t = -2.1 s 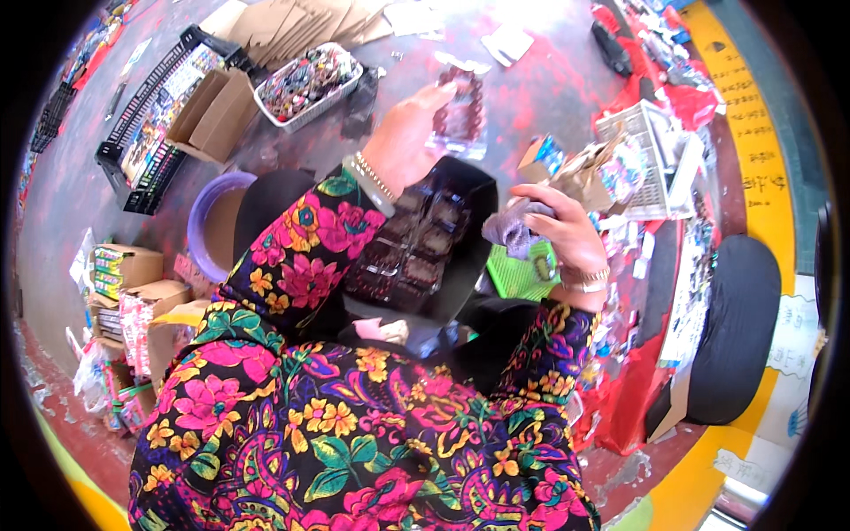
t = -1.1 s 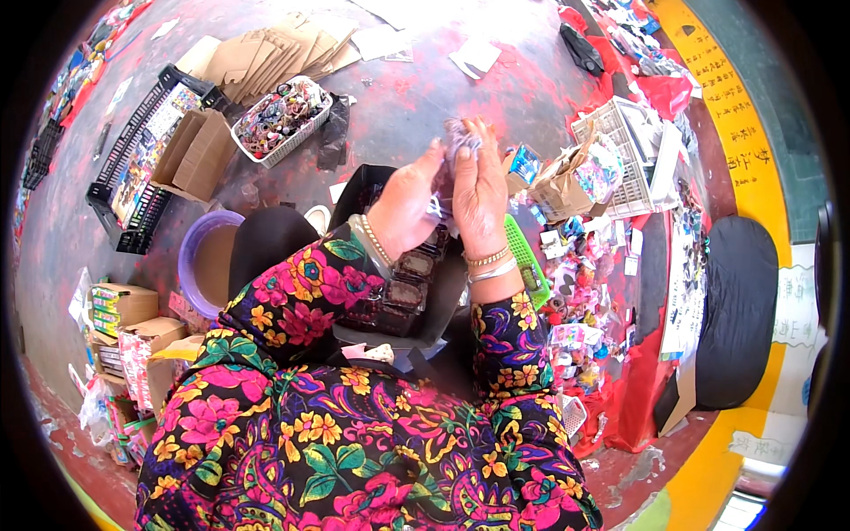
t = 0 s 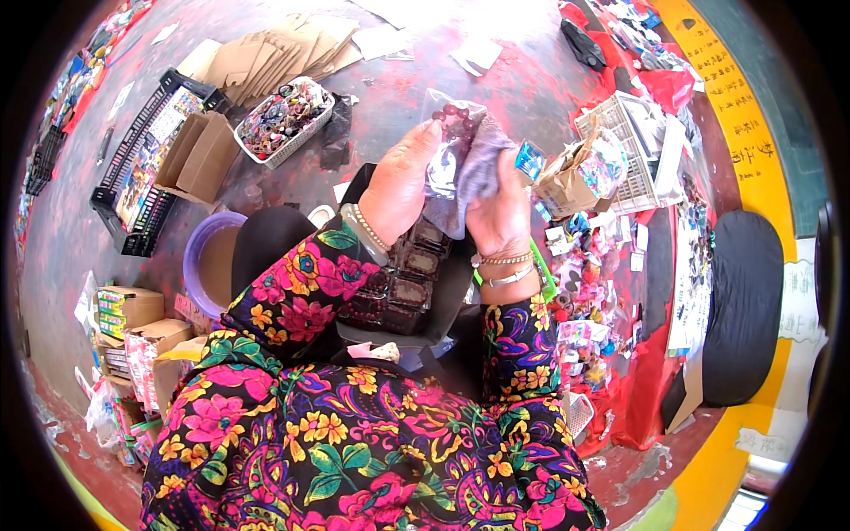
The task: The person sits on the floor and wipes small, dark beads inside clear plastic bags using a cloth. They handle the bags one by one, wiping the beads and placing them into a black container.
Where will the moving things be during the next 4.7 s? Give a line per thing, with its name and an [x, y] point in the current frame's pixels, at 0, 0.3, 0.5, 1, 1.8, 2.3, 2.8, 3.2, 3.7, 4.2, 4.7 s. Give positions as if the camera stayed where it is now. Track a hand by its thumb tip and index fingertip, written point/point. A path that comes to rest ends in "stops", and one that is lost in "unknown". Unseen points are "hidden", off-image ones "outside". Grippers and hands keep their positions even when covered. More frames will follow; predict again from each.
lavender wiping cloth: [475, 173] [479, 177] [432, 193] [475, 166] [497, 163] [455, 202] [500, 187] [482, 211] [475, 216] [464, 199] [441, 223]
clear bag with dark red bead bracelet: [450, 139] [464, 141] [459, 132] [443, 203] [456, 168] [440, 131] [459, 157] [428, 122] [447, 137] [443, 152] [447, 130]
left hand: [433, 126]/[451, 112] [439, 139]/[442, 110] [433, 127]/[464, 138] [448, 149]/[487, 152] [441, 142]/[476, 128] [405, 107]/[432, 80] [455, 147]/[467, 138] [409, 112]/[422, 105] [428, 126]/[443, 117] [415, 115]/[455, 124] [422, 125]/[427, 99]
right hand: [509, 153]/[490, 138] [490, 164]/[489, 153] [461, 176]/[466, 145] [476, 152]/[491, 118] [516, 155]/[502, 138] [499, 161]/[474, 144] [505, 167]/[507, 146] [507, 161]/[486, 157] [483, 179]/[486, 172] [477, 184]/[487, 165] [461, 171]/[455, 168]

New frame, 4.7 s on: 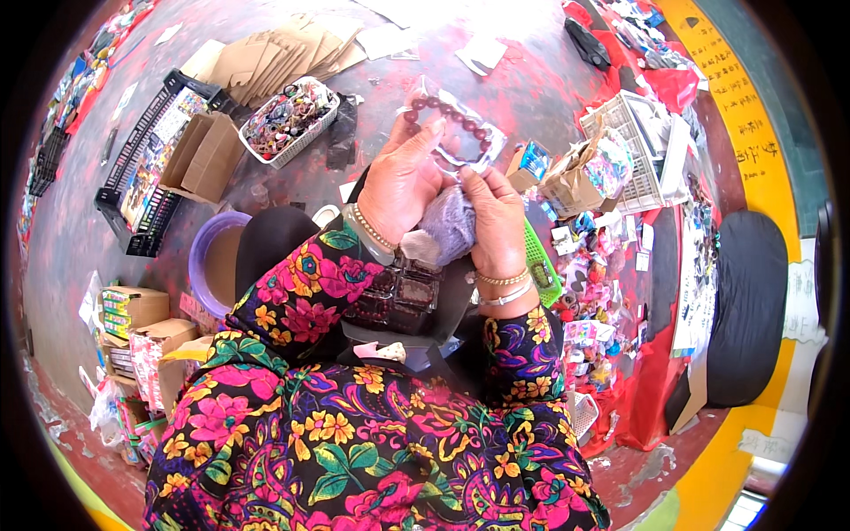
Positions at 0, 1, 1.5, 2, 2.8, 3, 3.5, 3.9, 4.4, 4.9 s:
lavender wiping cloth: [448, 223] [491, 225] [491, 226] [497, 236] [506, 269] [502, 265] [500, 249] [493, 248] [473, 223] [495, 224]
clear bag with dark red bead bracelet: [453, 130] [470, 188] [471, 194] [468, 205] [466, 209] [466, 213] [465, 206] [464, 220] [466, 195] [475, 198]
left hand: [428, 124]/[433, 99] [477, 189]/[491, 167] [477, 188]/[491, 170] [478, 195]/[492, 178] [476, 202]/[483, 187] [476, 202]/[483, 191] [470, 188]/[478, 184] [476, 198]/[481, 195] [471, 178]/[477, 179] [475, 182]/[488, 179]
right hand: [467, 171]/[461, 168] [494, 200]/[501, 169] [496, 201]/[503, 174] [493, 209]/[496, 187] [495, 230]/[486, 193] [492, 226]/[482, 193] [492, 214]/[491, 188] [488, 210]/[487, 200] [488, 191]/[499, 172] [499, 197]/[508, 188]

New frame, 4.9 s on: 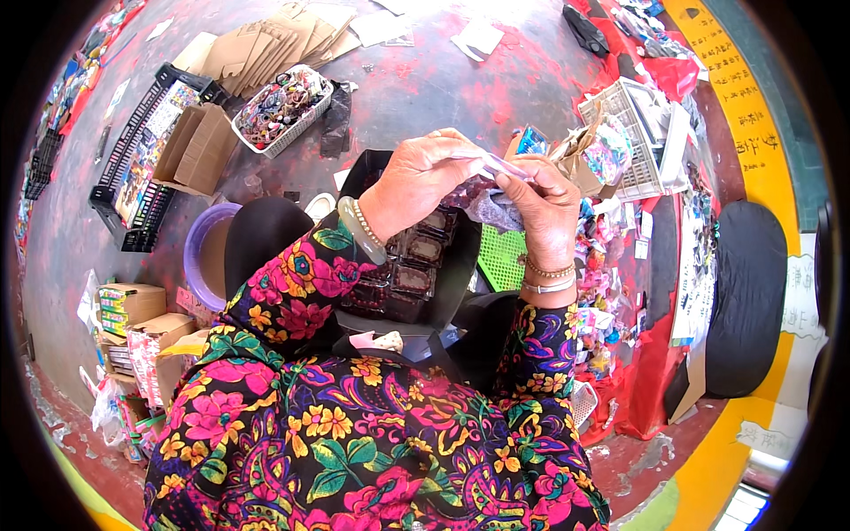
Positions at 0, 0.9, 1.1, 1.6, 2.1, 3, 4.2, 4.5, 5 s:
lavender wiping cloth: [494, 208] [487, 209] [490, 228] [494, 227] [490, 225] [490, 229] [475, 235] [486, 229] [486, 233]
clear bag with dark red bead bracelet: [473, 182] [474, 188] [471, 208] [463, 195] [473, 187] [473, 196] [467, 199] [451, 203] [450, 211]
left hand: [472, 166]/[486, 162] [475, 175]/[476, 170] [473, 186]/[478, 184] [471, 172]/[475, 170] [474, 180]/[480, 168] [476, 189]/[482, 180] [470, 181]/[473, 180] [469, 173]/[470, 173] [468, 173]/[473, 177]
right hand: [498, 181]/[507, 172] [491, 183]/[498, 178] [491, 195]/[500, 190] [494, 190]/[498, 180] [493, 192]/[499, 174] [498, 199]/[500, 188] [487, 190]/[489, 188] [489, 185]/[486, 182] [488, 186]/[487, 181]

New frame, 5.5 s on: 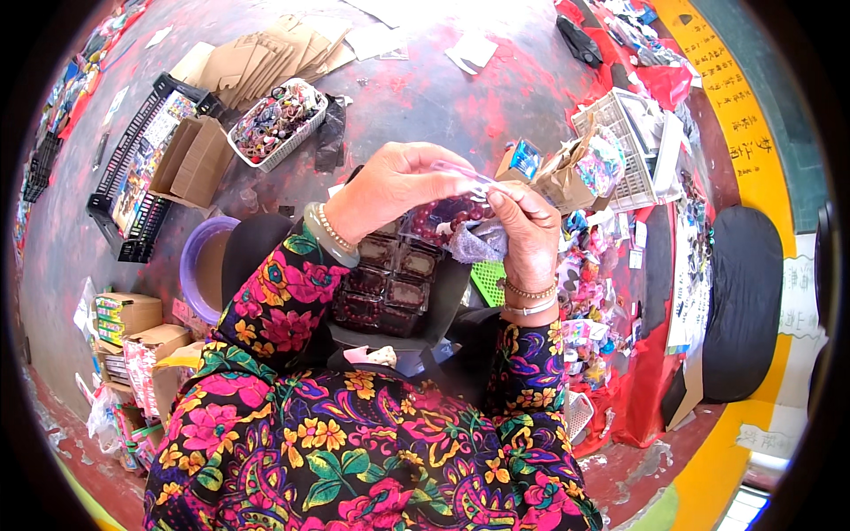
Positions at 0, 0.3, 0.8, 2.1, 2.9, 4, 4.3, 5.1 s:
lavender wiping cloth: [478, 240] [471, 237] [456, 231] [461, 235] [472, 242] [472, 274] [436, 327] [526, 254]
clear bag with dark red bead bracelet: [448, 210] [446, 206] [433, 208] [418, 216] [420, 233] [418, 237] [405, 316] [400, 327]
left hand: [460, 179]/[471, 178] [462, 189]/[465, 190] [454, 179]/[455, 177] [460, 182]/[462, 181] [459, 193]/[460, 190] [417, 120]/[420, 122] [423, 136]/[422, 138] [447, 155]/[447, 158]
right hand: [489, 200]/[491, 191] [479, 204]/[485, 195] [474, 186]/[477, 181] [478, 192]/[477, 181] [478, 206]/[478, 201] [461, 238]/[456, 232] [423, 309]/[425, 305] [514, 234]/[517, 234]

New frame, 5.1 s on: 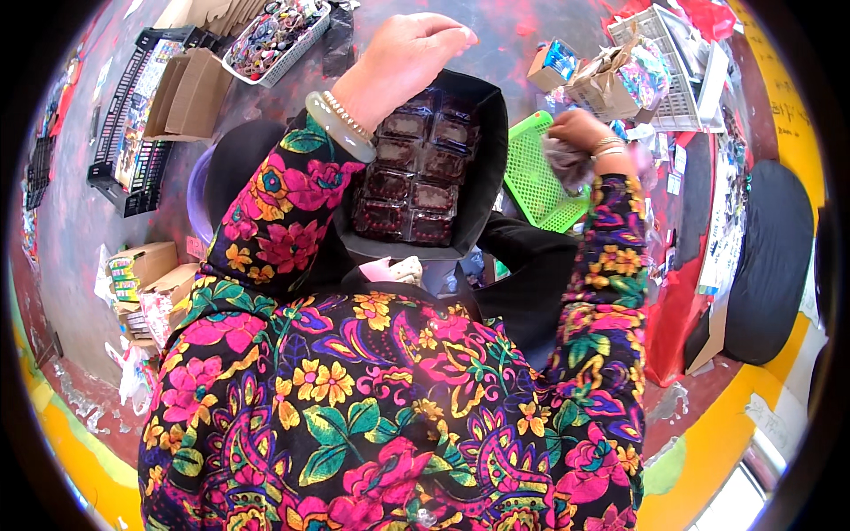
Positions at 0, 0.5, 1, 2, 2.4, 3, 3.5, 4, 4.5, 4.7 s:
lavender wiping cloth: [568, 162] [567, 241] [550, 221] [537, 229] [577, 159] [578, 80] [448, 40] [410, 36] [471, 17] [512, 30]
clear bag with dark red bead bracelet: [572, 186] [572, 186] [565, 190] [565, 206] [600, 101] [412, 12] [417, 22] [431, 7] [465, 84] [498, 89]
left hand: [476, 36]/[477, 41] [485, 57]/[489, 64] [483, 105]/[482, 104] [479, 129]/[477, 127] [497, 74]/[508, 69] [439, 2]/outside outside outside [451, 36]/[495, 45] [474, 47]/[514, 58]
right hand: [555, 139]/[558, 139] [571, 218]/[576, 210] [564, 207]/[572, 198] [546, 208]/[545, 212] [603, 142]/[586, 116] [623, 43]/[604, 23] [455, 45]/[452, 14] [429, 56]/[441, 15] [494, 22]/[505, 1] [538, 27]/[527, 22]

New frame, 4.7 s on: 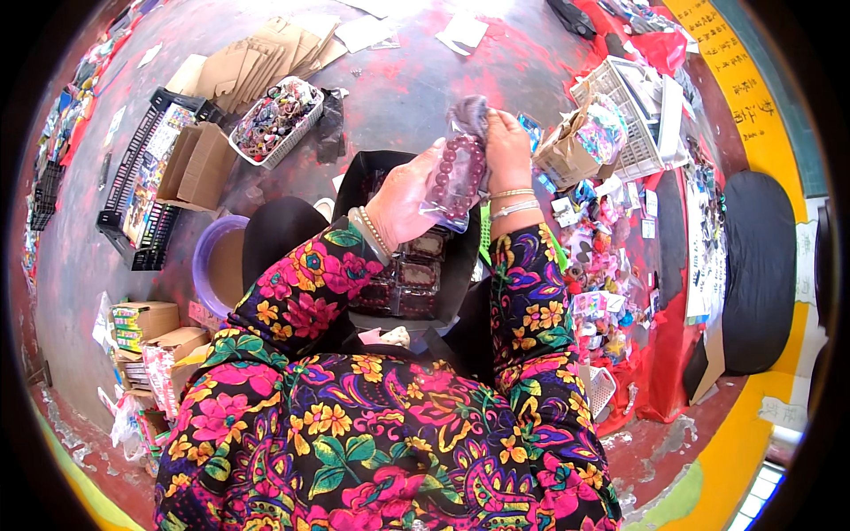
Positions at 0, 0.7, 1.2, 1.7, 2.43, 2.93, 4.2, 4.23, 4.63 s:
lavender wiping cloth: [470, 117] [502, 126] [414, 131] [400, 150] [469, 225] [422, 286] [469, 336] [471, 335] [455, 324]
clear bag with dark red bead bracelet: [456, 178] [438, 149] [417, 180] [412, 132] [434, 148] [413, 240] [426, 273] stops
black rectangular container: [405, 246] [405, 246] [405, 246] [405, 246] [405, 246] [405, 246] [407, 242] [411, 243] [417, 231]
left hand: [438, 140]/[470, 146] [412, 127]/[406, 122] [402, 117]/[438, 117] [382, 105]/[420, 99] [395, 98]/[435, 99] [302, 99]/[337, 90] [347, 252]/[340, 252] [347, 252]/[342, 253] [353, 235]/[351, 238]
right hand: [491, 110]/[482, 107] [528, 114]/[510, 100] [426, 145]/[432, 108] [400, 177]/[385, 144] [449, 163]/[443, 155] [411, 237]/[407, 240] [461, 309]/[469, 310] [461, 315]/[467, 314] [455, 299]/[456, 299]

